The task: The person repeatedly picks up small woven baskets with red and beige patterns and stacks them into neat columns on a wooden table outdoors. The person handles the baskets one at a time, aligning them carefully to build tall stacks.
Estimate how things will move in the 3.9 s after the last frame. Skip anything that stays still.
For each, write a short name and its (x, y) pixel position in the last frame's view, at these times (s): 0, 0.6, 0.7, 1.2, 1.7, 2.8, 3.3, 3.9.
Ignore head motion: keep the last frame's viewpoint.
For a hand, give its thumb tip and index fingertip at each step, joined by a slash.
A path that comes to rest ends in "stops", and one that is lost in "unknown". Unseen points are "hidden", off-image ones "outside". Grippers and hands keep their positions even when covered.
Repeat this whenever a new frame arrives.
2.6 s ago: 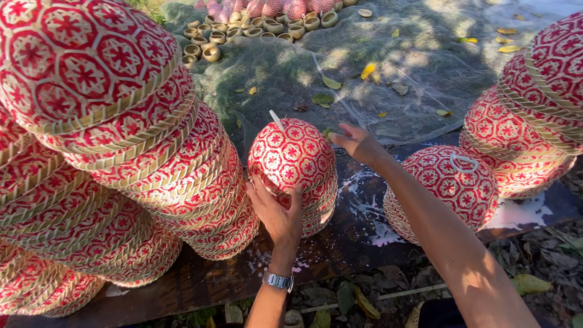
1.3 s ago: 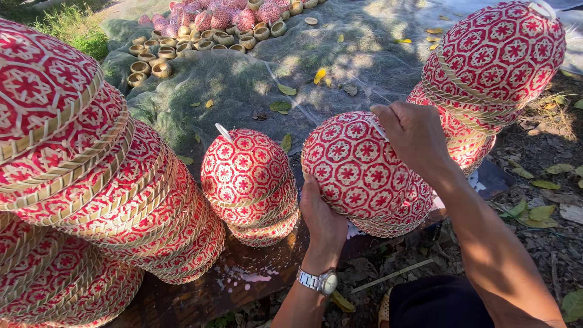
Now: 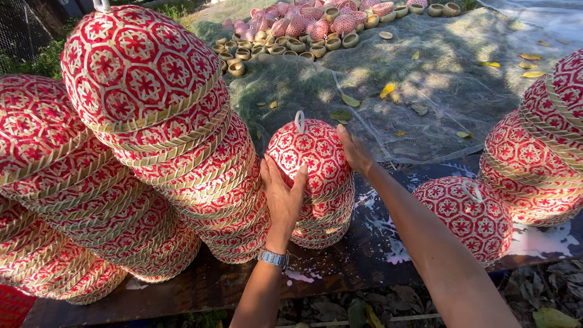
red and beige woven basket: (463, 219) (463, 219) (463, 219) (473, 218) (451, 209) (474, 176) (519, 139) (551, 132)
red and beige woven basket: hidden hidden hidden hidden hidden hidden (427, 209) (413, 208)
left hand: (302, 170)/(264, 158) (335, 204)/(320, 180) (358, 213)/(350, 189) (393, 240)/(382, 222) (381, 218)/(398, 215) (394, 229)/(390, 213) (388, 219)/(399, 209) (363, 218)/(374, 210)
right hand: (338, 122)/(336, 121) (451, 152)/(464, 154) (464, 169)/(489, 183) (485, 174)/(499, 182) (479, 158)/(487, 173) (532, 124)/(529, 140) outside outside

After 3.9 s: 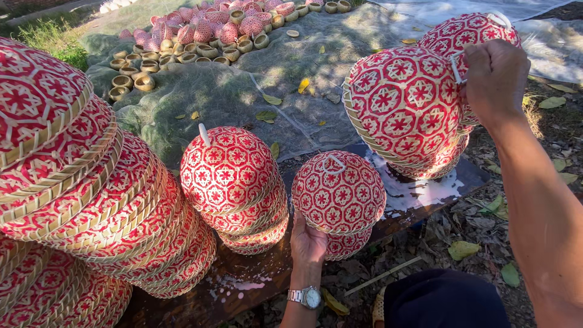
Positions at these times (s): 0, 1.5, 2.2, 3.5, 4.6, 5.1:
red and beige woven basket: (403, 105) (197, 164) (197, 164) hidden hidden hidden
red and beige woven basket: (338, 192) (344, 216) (289, 135) (217, 154) stops
red and beige woven basket: (342, 242) (342, 242) (342, 242) (331, 222) (367, 141) (267, 103)
red and beige woven basket: hidden hidden hidden hidden (325, 214) (344, 227)
left hand: (296, 213)/(305, 202) (298, 228)/(306, 220) (226, 160)/(232, 136) (296, 220)/(296, 204) (304, 238)/(307, 226) (303, 239)/(312, 226)
right hand: (472, 48)/(465, 71) (223, 111)/(244, 114) (340, 121)/(337, 88) (324, 206)/(343, 194) (402, 103)/(412, 113) (330, 33)/(337, 34)

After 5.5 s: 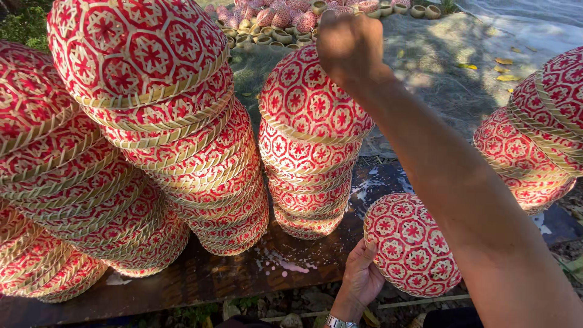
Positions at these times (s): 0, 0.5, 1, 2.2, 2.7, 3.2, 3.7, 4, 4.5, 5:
red and beige woven basket: (314, 96) (294, 126) (294, 126) hidden hidden hidden hidden hidden hidden hidden
red and beige woven basket: (414, 244) (432, 218) (364, 56) (307, 108) stops
red and beige woven basket: (563, 91) (563, 91) (563, 91) (563, 91) outside outside (428, 192) (415, 199) (411, 214) (423, 196)
left hand: (371, 241)/(382, 229) (374, 225)/(390, 206) (301, 89)/(282, 65) (359, 182)/(349, 151) (398, 248)/(407, 226) (421, 226)/(417, 207) (397, 204)/(399, 204) (386, 207)/(391, 209) (422, 225)/(391, 192) (419, 225)/(381, 192)
right hand: (326, 32)/(332, 31) (443, 96)/(454, 89) (453, 44)/(423, 20) (463, 99)/(486, 82) outside outside (455, 158)/(461, 157) (436, 174)/(441, 178) (439, 181)/(438, 190) (441, 173)/(451, 178)

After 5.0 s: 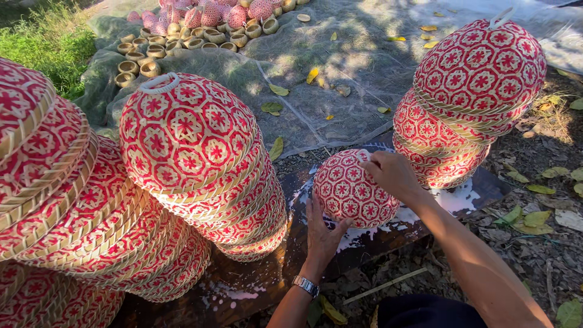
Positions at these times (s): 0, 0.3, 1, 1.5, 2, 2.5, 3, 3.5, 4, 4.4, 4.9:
red and beige woven basket: (355, 189) (383, 129) (174, 99) (166, 118) (173, 124) stops
red and beige woven basket: (480, 68) (480, 68) (480, 68) (480, 68) (480, 68) (478, 70) (499, 37) (410, 113) (371, 115) (320, 113) (335, 173)
left hand: (352, 222)/(313, 195) (350, 243)/(328, 215) (320, 243)/(311, 227) (319, 246)/(311, 231) (317, 252)/(308, 238) (340, 251)/(330, 239) (340, 254)/(331, 242) (343, 189)/(365, 165) (327, 238)/(338, 230) (327, 245)/(336, 236) (321, 226)/(297, 215)
right hand: (362, 166)/(374, 169) (393, 80)/(409, 92) (146, 21)/(176, 27) (129, 48)/(157, 51) (412, 33)/(424, 29) (490, 20)/(522, 13) outside (471, 37)/(467, 35) (425, 59)/(424, 58) (364, 36)/(363, 30) (361, 114)/(362, 108)

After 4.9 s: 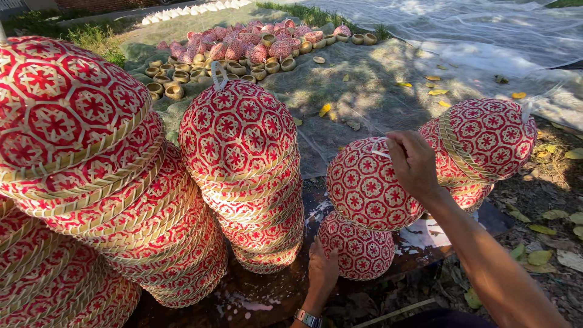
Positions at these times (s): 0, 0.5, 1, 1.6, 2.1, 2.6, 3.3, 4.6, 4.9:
red and beige woven basket: (374, 184) (393, 238) (368, 206) (376, 216) (393, 215) (385, 60) (239, 107) (230, 117) (230, 117)
red and beige woven basket: (357, 248) hidden hidden hidden hidden (354, 239) (354, 239) (369, 222) (364, 242)
left hand: (337, 244)/(314, 233) (373, 201)/(373, 183) (324, 218)/(341, 209) (325, 220)/(342, 208) (329, 188)/(346, 181) (359, 40)/(348, 23) (213, 45)/(209, 57) (357, 235)/(336, 219) (345, 233)/(330, 211)
right hand: (389, 142)/(389, 137) (373, 192)/(372, 183) (377, 235)/(366, 210) (360, 256)/(357, 203) (466, 188)/(448, 172) (443, 73)/(425, 55) (279, 63)/(269, 74) (345, 222)/(351, 222) (334, 230)/(339, 231)

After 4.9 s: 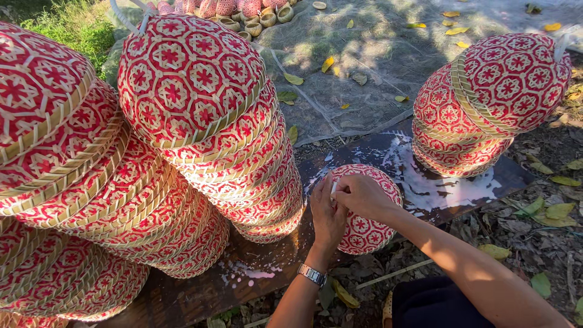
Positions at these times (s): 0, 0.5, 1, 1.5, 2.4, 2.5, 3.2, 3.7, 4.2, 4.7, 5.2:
red and beige woven basket: (363, 210) (358, 202) (353, 184) (345, 193) (367, 176) (369, 174) (359, 173) (360, 72) outside (222, 43) (201, 60)
left hand: (345, 199)/(329, 177) (309, 180)/(325, 181) (306, 179)/(317, 166) (300, 200)/(311, 182) (302, 167)/(318, 163) (307, 170)/(315, 161) (304, 179)/(318, 166) (320, 195)/(329, 186) (329, 209)/(334, 204) (324, 207)/(329, 202) (323, 221)/(328, 215)
right hand: (334, 197)/(339, 197) (355, 189)/(367, 159) (332, 219)/(320, 190) (322, 227)/(310, 192) (398, 143)/(382, 137) (405, 138)/(392, 134) (396, 147)/(396, 141) (407, 2)/(414, 28) outside outside outside

